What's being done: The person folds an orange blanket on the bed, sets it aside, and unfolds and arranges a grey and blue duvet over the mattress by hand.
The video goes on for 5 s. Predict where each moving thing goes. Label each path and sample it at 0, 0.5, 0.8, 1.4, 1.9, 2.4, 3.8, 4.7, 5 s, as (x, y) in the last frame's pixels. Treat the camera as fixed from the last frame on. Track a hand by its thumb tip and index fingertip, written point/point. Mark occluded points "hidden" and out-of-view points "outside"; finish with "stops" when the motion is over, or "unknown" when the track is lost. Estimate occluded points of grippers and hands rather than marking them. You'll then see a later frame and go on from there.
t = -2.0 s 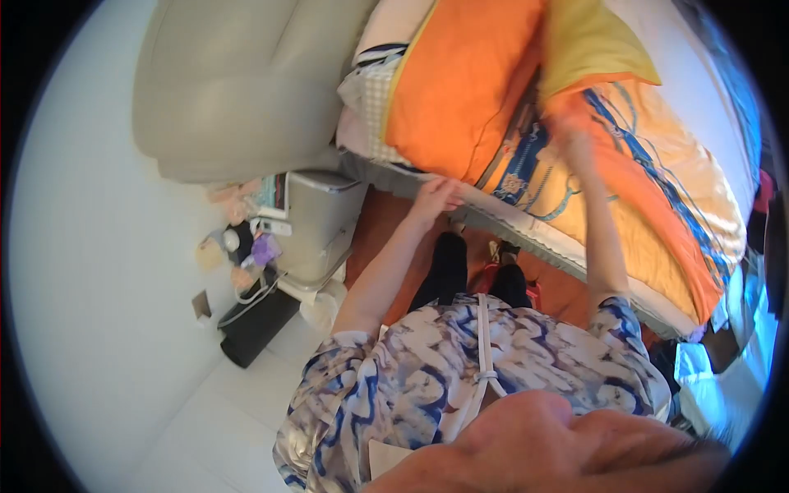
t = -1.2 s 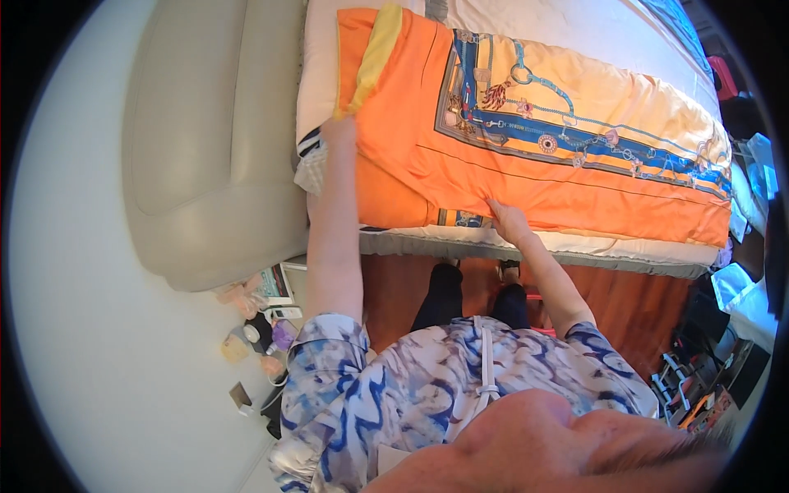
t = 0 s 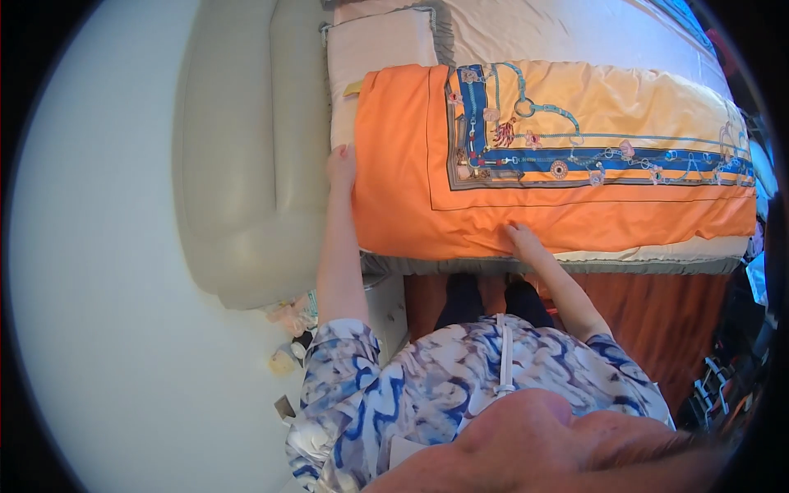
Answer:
orange patterned blanket: (542, 160) (522, 161) (497, 170) (513, 193) (517, 198) (516, 208) (529, 211) stops
left hand: (350, 146)/(343, 146) (355, 84)/(352, 90) (330, 99)/(333, 104) (376, 227)/(375, 231) (354, 248)/(363, 246) (409, 276)/(415, 271) (426, 280)/(425, 281) (451, 293)/(446, 289) (456, 272)/(446, 266)
right hand: (512, 245)/(506, 227) (517, 225)/(515, 212) (522, 255)/(521, 246) (520, 235)/(519, 229) (567, 235)/(562, 232) (460, 291)/(450, 262) (445, 221)/(439, 211) (447, 212)/(442, 202) (451, 213)/(446, 203)

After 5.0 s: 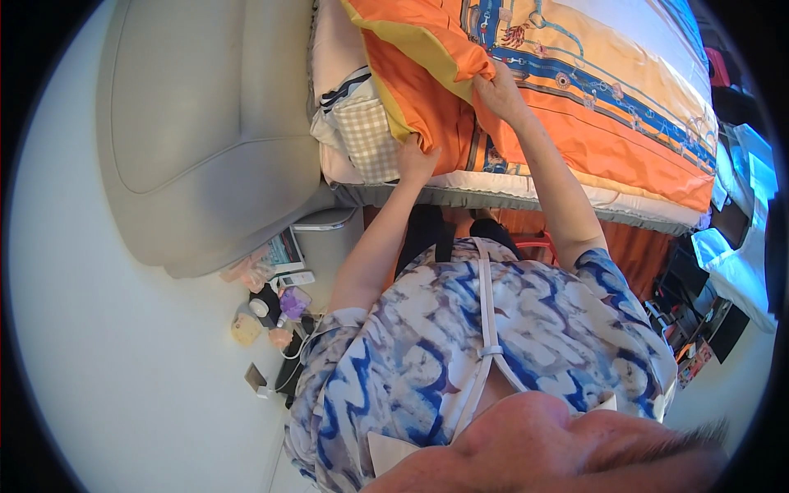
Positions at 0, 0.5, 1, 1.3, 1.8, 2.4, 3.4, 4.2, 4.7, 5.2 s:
orange patterned blanket: (555, 99) (554, 94) (536, 98) (537, 107) (530, 96) (535, 94) (527, 88) (590, 103) (588, 118) (573, 111)
left hand: (432, 147)/(420, 139) (389, 195)/(390, 185) (398, 171)/(399, 168) (360, 164)/(367, 160) (367, 72)/(366, 71) (384, 61)/(379, 57) (387, 80)/(379, 65) (580, 85)/(572, 71) (514, 128)/(505, 101) (538, 167)/(548, 151)
right hand: (470, 68)/(461, 56) (464, 63)/(455, 52) (434, 141)/(428, 118) (406, 190)/(387, 172) (462, 164)/(465, 154) (467, 147)/(472, 136) (427, 106)/(441, 80) (566, 96)/(541, 82) (597, 152)/(582, 139) (562, 152)/(551, 149)

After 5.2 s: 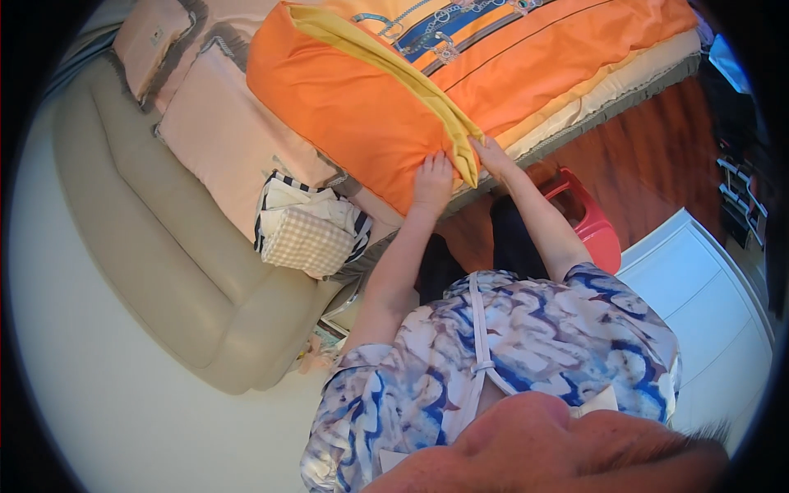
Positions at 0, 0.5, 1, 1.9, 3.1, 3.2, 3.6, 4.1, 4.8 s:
orange patterned blanket: (444, 86) (454, 90) (447, 89) (465, 92) (507, 38) (513, 36) (512, 26) (487, 37) (445, 162)
left hand: (450, 179)/(446, 157) (486, 194)/(492, 174) (379, 172)/(368, 170) (394, 221)/(352, 213) outside outside outside (428, 116)/(426, 119) (380, 213)/(385, 208)
right hand: (469, 138)/(463, 140) (510, 147)/(510, 142) (423, 140)/(419, 114) (382, 154)/(378, 124) (553, 132)/(545, 115) (561, 135)/(552, 117) (580, 96)/(587, 75) (466, 25)/(463, 2) (412, 184)/(417, 166)

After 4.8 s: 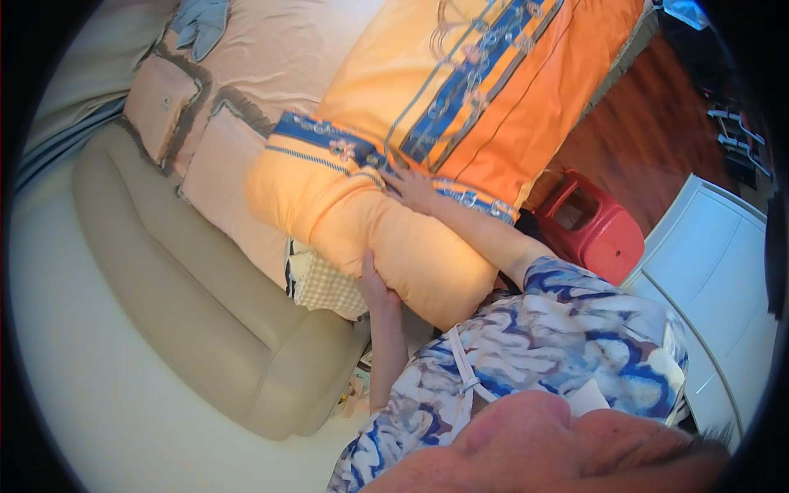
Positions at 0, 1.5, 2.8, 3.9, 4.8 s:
orange patterned blanket: (419, 154) (393, 236) (404, 220) (504, 146) (500, 127)
left hand: (369, 249)/(369, 238) (331, 166)/(326, 164) (351, 259)/(369, 252) (506, 199)/(498, 165) (468, 165)/(453, 136)
right hand: (384, 194)/(382, 170) (447, 269)/(461, 268) (388, 233)/(390, 216) (526, 207)/(537, 179) (583, 136)/(611, 116)

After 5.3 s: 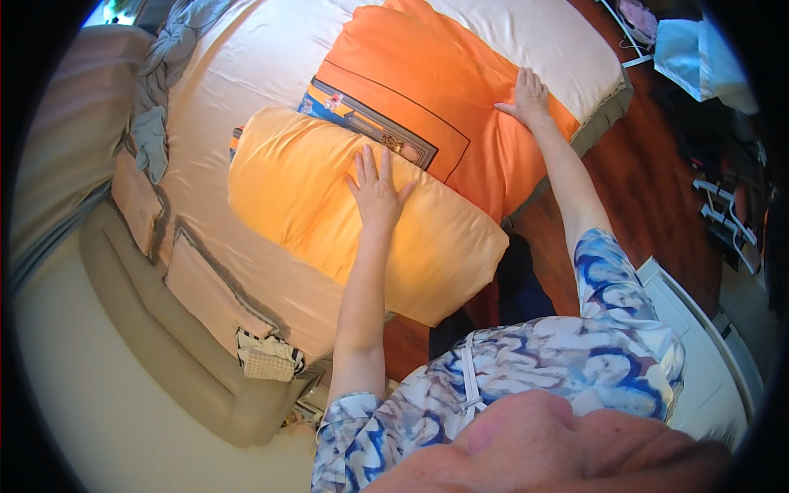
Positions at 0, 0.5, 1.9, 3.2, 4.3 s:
orange patterned blanket: (394, 166) (381, 181) (285, 275) (305, 260) (356, 221)
left hand: (412, 182)/(385, 151) (408, 179)/(386, 181) (303, 342)/(284, 342) (327, 330)/(301, 328) (361, 236)/(316, 227)
right hand: (499, 101)/(522, 69) (484, 107)/(479, 90) (295, 222)/(281, 214) (381, 295)/(366, 286) (445, 245)/(456, 213)

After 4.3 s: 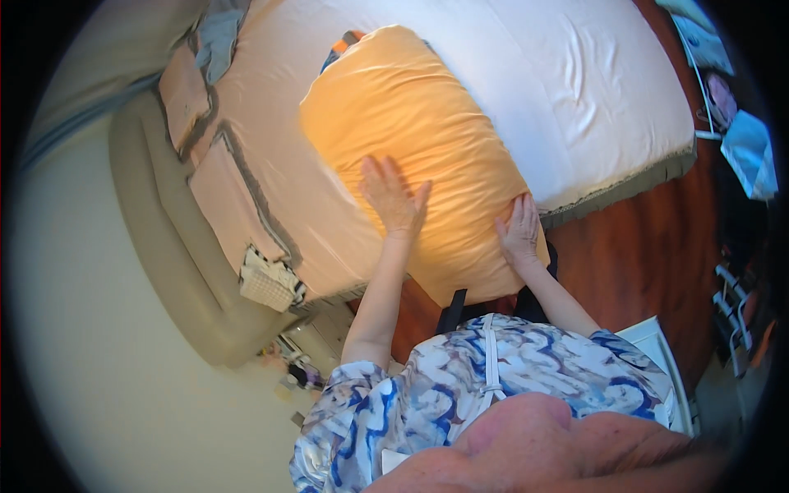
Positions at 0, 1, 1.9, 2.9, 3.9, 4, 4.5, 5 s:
orange patterned blanket: (425, 166) (414, 173) (372, 225) (290, 294) (195, 264) (192, 264) (196, 256) (196, 256)
left hand: (427, 181)/(389, 157) (434, 153)/(411, 126) (342, 267)/(347, 254) (251, 329)/(254, 318) (225, 291)/(212, 287) (224, 290)/(212, 286) (292, 339)/(274, 323) (317, 377)/(306, 363)
right hand: (496, 219)/(516, 193) (442, 130)/(452, 97) (419, 206)/(439, 183) (274, 271)/(279, 246) (232, 293)/(220, 282) (234, 297)/(222, 286) (300, 327)/(291, 308) (352, 361)/(345, 343)

